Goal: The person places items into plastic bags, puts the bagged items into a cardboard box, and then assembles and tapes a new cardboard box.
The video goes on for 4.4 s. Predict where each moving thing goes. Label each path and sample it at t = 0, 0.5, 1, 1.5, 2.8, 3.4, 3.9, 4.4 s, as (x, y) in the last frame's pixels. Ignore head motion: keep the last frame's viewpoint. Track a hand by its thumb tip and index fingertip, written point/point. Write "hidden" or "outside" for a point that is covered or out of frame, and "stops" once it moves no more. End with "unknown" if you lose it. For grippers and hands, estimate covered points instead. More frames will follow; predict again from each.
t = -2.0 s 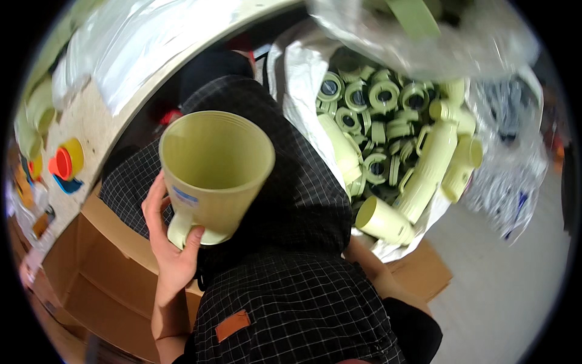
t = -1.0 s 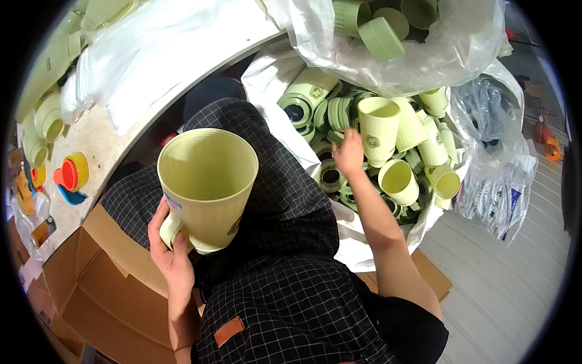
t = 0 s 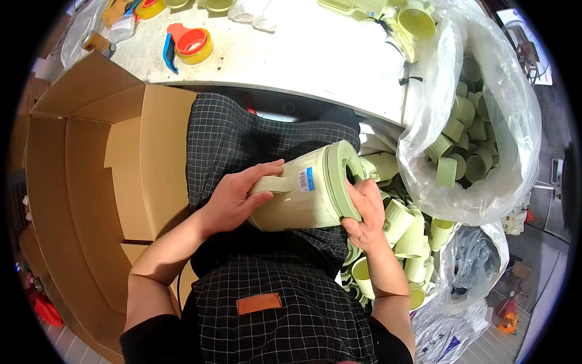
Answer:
pale green thermos body: (296, 193) (288, 199) (304, 188) (315, 172) stops
green thermos base ring: (346, 182) (339, 194) (355, 171) (369, 153) stops
left hand: (272, 191)/(282, 167) (276, 208)/(274, 168) (303, 131)/(315, 102) (318, 99)/(332, 92) (368, 69)/(373, 48) (338, 112)/(359, 98) (343, 110)/(364, 104) (365, 140)/(366, 137)
right hand: (339, 221)/(342, 179) (332, 209)/(342, 170) (353, 174)/(353, 152) (393, 98)/(399, 92) (387, 103)/(390, 100) (383, 121)/(396, 110) (376, 99)/(383, 85) (348, 171)/(350, 131)

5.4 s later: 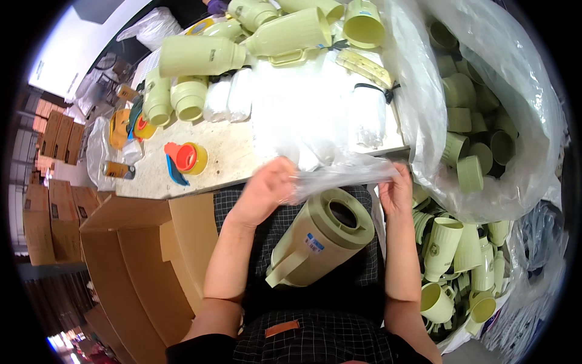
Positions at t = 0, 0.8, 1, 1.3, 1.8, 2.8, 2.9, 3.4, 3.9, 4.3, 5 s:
pale green thermos body: (311, 244) (168, 299) (238, 349) outside hidden hidden hidden hidden hidden hidden hidden
pale green thermos body: (289, 35) (289, 35) (289, 35) (289, 35) (290, 120) (271, 224) (267, 234) (308, 237) (317, 254) (298, 266) (312, 253)
green thermos base ring: (341, 217) (146, 286) hidden hidden hidden hidden hidden hidden hidden hidden hidden
green thermos base ring: hidden hidden hidden hidden hidden hidden hidden (390, 207) (365, 207) (322, 249) (336, 226)
green thermos cap: (470, 174) (470, 174) (470, 174) (470, 174) (470, 174) (346, 259) (311, 286) hidden hidden hidden (264, 283)
clear plastic bag: (338, 175) (174, 290) (241, 347) outside hidden hidden hidden hidden hidden hidden hidden
left hand: (294, 175)/(295, 179) (178, 323)/(168, 306) (228, 332)/(226, 325) (248, 350)/(237, 336) (230, 219)/(209, 194) (206, 203)/(217, 198) (216, 193)/(228, 199) (291, 272)/(272, 236) (279, 265)/(283, 247) (280, 273)/(282, 252) (312, 289)/(297, 252)
right hand: (384, 162)/(385, 164) (253, 331)/(231, 319) (267, 277)/(256, 267) (297, 94)/(313, 76) (321, 133)/(318, 121) (330, 277)/(356, 246) (333, 282)/(344, 264) (385, 215)/(400, 209) (368, 243)/(374, 199) (333, 284)/(328, 243) (334, 215)/(338, 206)

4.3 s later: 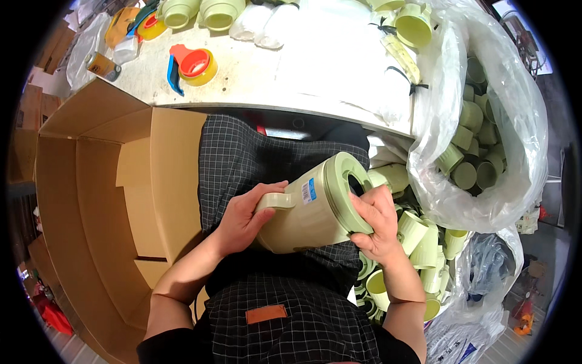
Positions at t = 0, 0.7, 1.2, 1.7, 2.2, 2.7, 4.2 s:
pale green thermos body: (305, 209) (313, 200) (317, 204) (317, 204) (317, 204) (317, 204) hidden
pale green thermos body: hidden hidden hidden hidden (356, 52) (356, 52) (346, 85)
green thermos base ring: (350, 193) (358, 176) (366, 186) (366, 186) (366, 186) (366, 186) hidden
green thermos cap: hidden (259, 222) (269, 210) hidden hidden hidden hidden
clear plastic bag: hidden hidden (336, 55) (331, 74) (355, 105) (340, 172) hidden
left hand: (277, 214)/(283, 191) (300, 241)/(296, 195) (279, 160)/(284, 162) (339, 62)/(337, 73) (345, 107)/(347, 107) (306, 213)/(316, 199) (192, 161)/(186, 138)
right hand: (347, 233)/(349, 190) (356, 165)/(353, 161) (305, 137)/(300, 127) (333, 119)/(333, 113) (358, 126)/(362, 124) (351, 209)/(357, 201) (345, 102)/(344, 91)

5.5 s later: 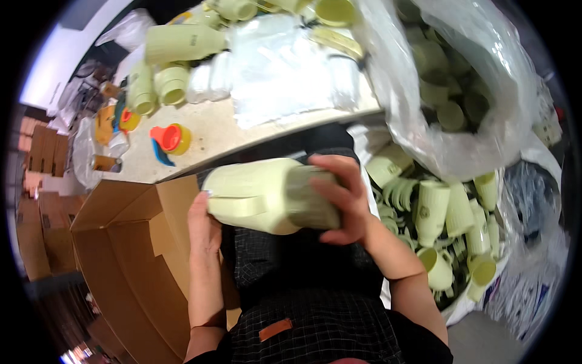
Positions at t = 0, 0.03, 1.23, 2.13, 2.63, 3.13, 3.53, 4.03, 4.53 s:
pale green thermos body: (255, 196) (248, 197) (293, 218) (304, 215) (300, 204) stops
green thermos base ring: hidden hidden (314, 180) (311, 181) (324, 167) (315, 164) (315, 159) stops
green thermos cap: (314, 197) (310, 202) hidden hidden hidden hidden hidden hidden (266, 240)
clear plastic bag: hidden hidden hidden hidden (274, 64) (274, 64) (285, 85) (248, 111) (304, 124)
left hand: (197, 190)/(209, 183) (195, 191)/(206, 183) (270, 229)/(273, 210) (278, 231)/(277, 205) (281, 104)/(278, 83) (307, 89)/(304, 80) (285, 73)/(292, 79) (254, 133)/(254, 130) (260, 135)/(259, 124)
right hand: (319, 217)/(319, 158) (314, 220)/(317, 165) (330, 225)/(320, 189) (322, 201)/(318, 176) (316, 182)/(304, 149) (311, 186)/(300, 152) (316, 137)/(314, 123) (386, 117)/(386, 123) (356, 110)/(361, 112)

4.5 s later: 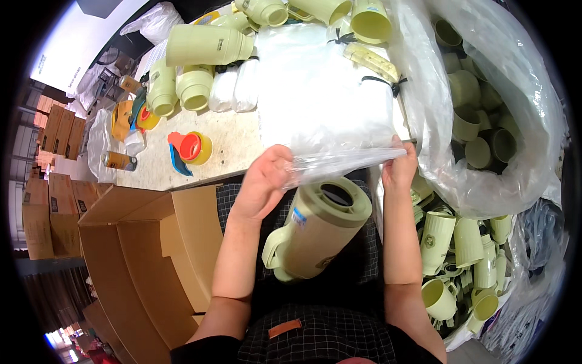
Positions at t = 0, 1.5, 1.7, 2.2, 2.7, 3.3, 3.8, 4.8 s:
pale green thermos body: (311, 235) (199, 350) (188, 337) stops
pale green thermos body: (209, 45) (209, 45) (209, 45) (207, 55) (215, 135) (244, 164) (285, 200) (315, 229)
green thermos cap: (284, 272) (198, 362) hidden hidden hidden hidden hidden hidden
green thermos cap: hidden hidden hidden hidden (373, 238) (363, 242) (371, 232) (296, 279)
clear plastic bag: (338, 162) (197, 348) (189, 335) stops
left hand: (287, 162)/(287, 150) (208, 330)/(205, 321) (188, 233)/(175, 213) (194, 80)/(186, 78) (213, 163)/(213, 154) (193, 179)/(200, 170) (210, 202)/(222, 190) (263, 238)/(268, 222)
right hand: (385, 139)/(390, 142) (286, 288)/(279, 277) (287, 270)/(280, 256) (462, 140)/(464, 134) (397, 221)/(398, 210) (363, 250)/(377, 222) (366, 246)/(394, 207) (406, 246)/(415, 235)

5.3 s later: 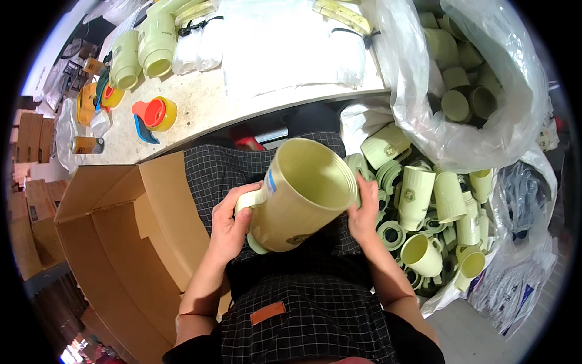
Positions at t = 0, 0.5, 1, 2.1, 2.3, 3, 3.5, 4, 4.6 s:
pale green thermos body: (298, 196) (283, 217) (294, 217) (300, 188) (299, 188) (297, 193) (297, 193) (279, 182) (183, 290)
green thermos base ring: (358, 177) (320, 195) (321, 202) (337, 154) (339, 156) (333, 157) (333, 157) (278, 134) hidden
green thermos cap: (258, 245) hidden hidden hidden hidden hidden (259, 241) (212, 292) (189, 316)
clear plastic bag: hidden hidden hidden (276, 51) (271, 58) (322, 77) (319, 127) (278, 179) (178, 292)
left hand: (254, 206)/(259, 187) (264, 211)/(273, 192) (276, 232)/(272, 206) (282, 61)/(274, 55) (274, 54)/(274, 61) (309, 94)/(309, 93) (275, 135)/(270, 144) (254, 235)/(240, 223) (167, 307)/(170, 303)
right hand: (347, 194)/(357, 171) (337, 242)/(330, 195) (394, 165)/(359, 134) (319, 141)/(309, 131) (319, 137)/(313, 126) (343, 105)/(342, 100) (361, 160)/(354, 160) (302, 233)/(294, 215) (256, 246)/(234, 226)

